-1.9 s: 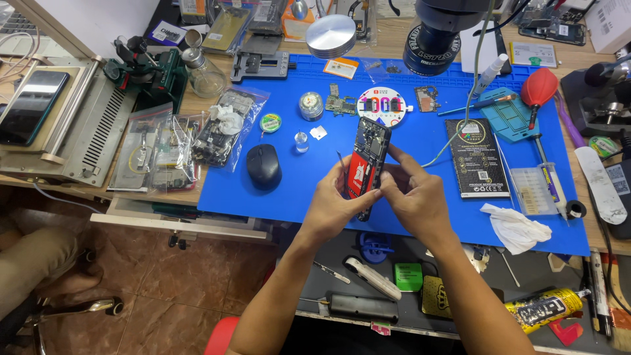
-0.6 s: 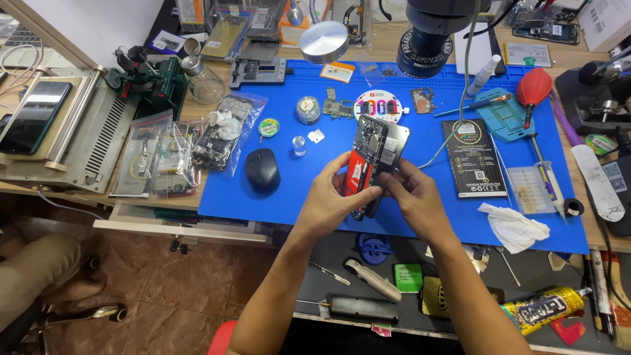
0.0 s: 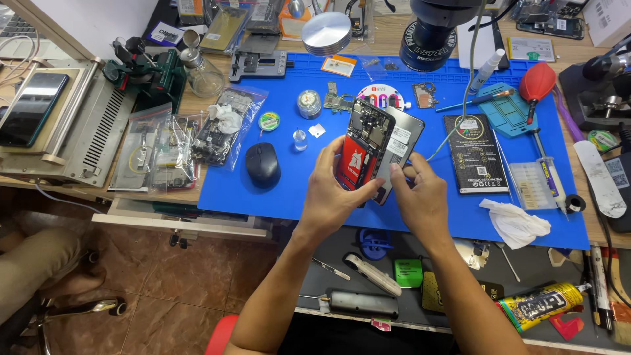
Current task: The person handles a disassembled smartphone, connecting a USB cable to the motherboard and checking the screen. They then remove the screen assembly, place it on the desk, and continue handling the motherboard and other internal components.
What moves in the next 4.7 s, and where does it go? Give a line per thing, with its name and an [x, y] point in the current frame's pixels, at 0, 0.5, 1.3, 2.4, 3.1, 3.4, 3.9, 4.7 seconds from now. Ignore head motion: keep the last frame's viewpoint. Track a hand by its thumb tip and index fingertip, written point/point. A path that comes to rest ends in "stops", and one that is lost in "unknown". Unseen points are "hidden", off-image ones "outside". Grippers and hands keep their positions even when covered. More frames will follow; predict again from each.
open phone body with red battery: [362, 152] [356, 141] [347, 166] [345, 181] stops
silver-backed screen with white labels: [396, 155] [401, 154] [457, 183] [574, 170] [554, 179] [471, 162] [463, 165] [460, 155]
black printed screen package: [475, 154] [475, 154] [475, 154] [475, 154] [465, 160] [412, 200] [400, 194] [365, 160]
left hand: [383, 180]/[347, 134] [380, 179]/[336, 125] [356, 189]/[324, 157] [472, 181]/[446, 166] [461, 168]/[462, 148] [380, 174]/[420, 175] [407, 237]/[402, 169] [367, 185]/[402, 135]
right hand: [393, 166]/[394, 155] [401, 164]/[406, 150] [441, 192]/[459, 169] [546, 173]/[581, 157] [524, 180]/[554, 159] [456, 168]/[487, 139] [456, 169]/[483, 156] [436, 163]/[399, 163]

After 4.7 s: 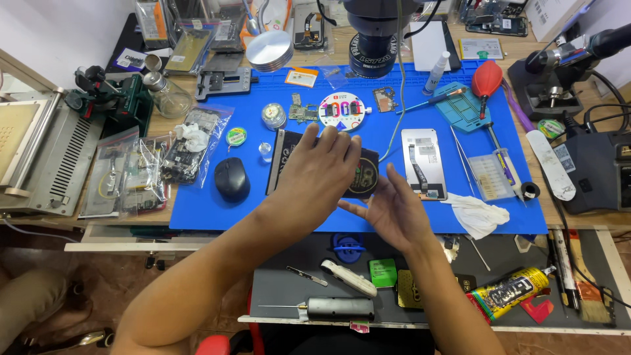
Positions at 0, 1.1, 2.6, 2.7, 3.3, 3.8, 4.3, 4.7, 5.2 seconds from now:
open phone body with red battery: [308, 187] [308, 187] [301, 167] [299, 167] [298, 168] [301, 173] [286, 162] [281, 159] [286, 161]
black printed screen package: [323, 166] [334, 116] stops
replacement screen with blue tabs: hidden [451, 173] [384, 168] [402, 161] [428, 145] [392, 160] [386, 187] [383, 194] [376, 193]
left hand: [332, 189]/[357, 138] [346, 123]/[325, 94] [286, 166]/[316, 161] [285, 167]/[314, 162] [281, 169]/[312, 156] [281, 173]/[318, 156] [271, 164]/[302, 147] [268, 163]/[298, 145] [281, 170]/[305, 150]
right hand: [392, 162]/[358, 165] [462, 168]/[458, 162] [397, 149]/[386, 135] [416, 143]/[402, 127] [439, 136]/[438, 115] [389, 159]/[409, 134] [377, 196]/[406, 157] [372, 207]/[400, 165] [365, 205]/[391, 162]

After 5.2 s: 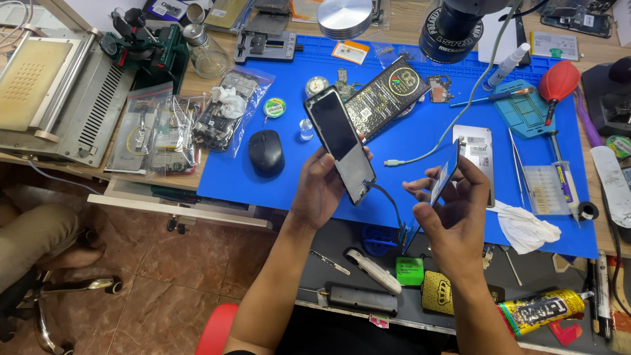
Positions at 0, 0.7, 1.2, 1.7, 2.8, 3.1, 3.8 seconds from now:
open phone body with red battery: [340, 145] [374, 168] [384, 172] [387, 176] [370, 170] [368, 176] [377, 183]
replacement screen with blue tabs: [434, 194] [416, 170] [401, 168] [393, 174] hidden hidden hidden
left hand: [333, 155]/[356, 135] [383, 195]/[377, 143] [391, 198]/[385, 148] [394, 190]/[386, 146] [356, 169]/[359, 162] [355, 174]/[361, 171] [373, 182]/[374, 166]
right hand: [420, 206]/[455, 162] [402, 180]/[424, 137] [390, 177]/[406, 137] [402, 173]/[396, 141] [402, 176]/[387, 167] [378, 227]/[389, 161] [387, 200]/[412, 161]

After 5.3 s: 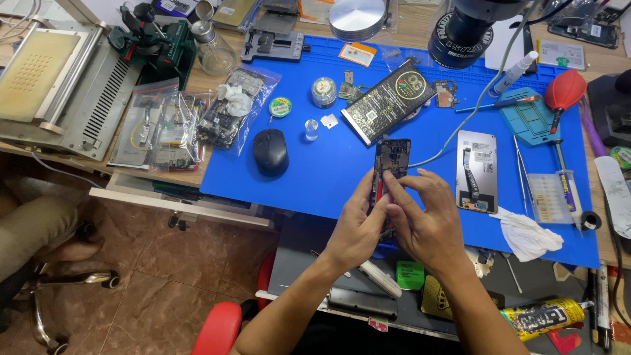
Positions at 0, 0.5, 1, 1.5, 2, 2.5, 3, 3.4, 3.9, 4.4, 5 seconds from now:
open phone body with red battery: [386, 184] [385, 185] [381, 184] [382, 186] [376, 183] [373, 178] [367, 185] [375, 184] [371, 189] [362, 188] [363, 194]
left hand: [388, 193]/[392, 158] [387, 191]/[390, 155] [381, 189]/[386, 155] [381, 192]/[383, 159] [377, 198]/[376, 160] [372, 193]/[370, 157] [361, 185]/[359, 156] [357, 179]/[358, 154] [354, 171]/[354, 159] [354, 184]/[346, 160] [355, 189]/[350, 166]
right hand: [389, 205]/[386, 174] [385, 202]/[382, 174] [379, 200]/[377, 171] [397, 200]/[388, 170] [374, 203]/[372, 173] [359, 202]/[363, 170] [373, 200]/[394, 164] [378, 206]/[385, 184] [374, 211]/[384, 189] [449, 175]/[474, 172] [454, 179]/[506, 170]

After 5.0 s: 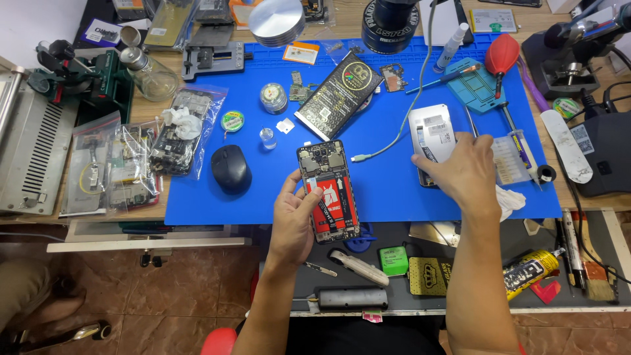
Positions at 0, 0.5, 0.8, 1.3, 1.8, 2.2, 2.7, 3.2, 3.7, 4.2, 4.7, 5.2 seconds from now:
open phone body with red battery: [328, 191] [327, 195] [332, 196] [336, 196] [339, 196] [341, 196] [340, 196] [340, 197] [327, 187] [298, 179] stops
silver-backed screen with white labels: [434, 144] [472, 124] [474, 126] [471, 130] [468, 132] [468, 133] [473, 129] [478, 128] [451, 141] [343, 108] [330, 92] [336, 93]
left hand: [319, 189]/[311, 166] [313, 190]/[308, 171] [319, 194]/[314, 172] [323, 194]/[318, 172] [327, 194]/[322, 173] [330, 193]/[325, 172] [328, 193]/[326, 172] [329, 192]/[326, 171] [315, 184]/[309, 165] [288, 178]/[275, 161] [295, 178]/[282, 157] [295, 178]/[283, 158]
right hand: [414, 159]/[461, 140] [495, 124]/[485, 117] [507, 126]/[478, 107] [511, 125]/[475, 117] [510, 127]/[478, 120] [509, 129]/[477, 126] [515, 129]/[480, 114] [514, 133]/[484, 109] [477, 144]/[446, 116] [355, 115]/[350, 106] [337, 101]/[337, 95] [343, 106]/[344, 101]

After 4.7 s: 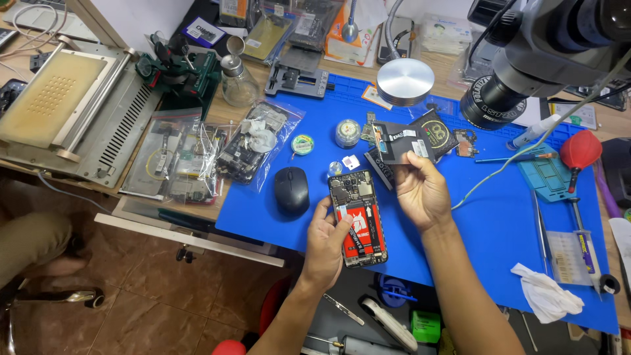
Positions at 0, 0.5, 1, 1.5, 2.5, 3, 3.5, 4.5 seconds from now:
open phone body with red battery: [358, 219] [358, 220] [363, 222] [377, 231] [382, 223] [375, 223] [371, 220] [378, 212]
silver-backed screen with white labels: [404, 143] [409, 145] [419, 162] [441, 181] [442, 186] [430, 206] [507, 233] [488, 231]
left hand: [352, 217]/[342, 192] [352, 218]/[343, 194] [362, 216]/[356, 186] [377, 226]/[378, 193] [378, 220]/[372, 190] [376, 214]/[372, 190] [368, 212]/[367, 189] [366, 193]/[372, 194]
right hand: [410, 153]/[411, 148] [412, 159]/[414, 154] [421, 178]/[422, 177] [445, 191]/[445, 194] [446, 197]/[450, 201] [419, 216]/[431, 190] [500, 246]/[520, 225] [482, 243]/[504, 218]

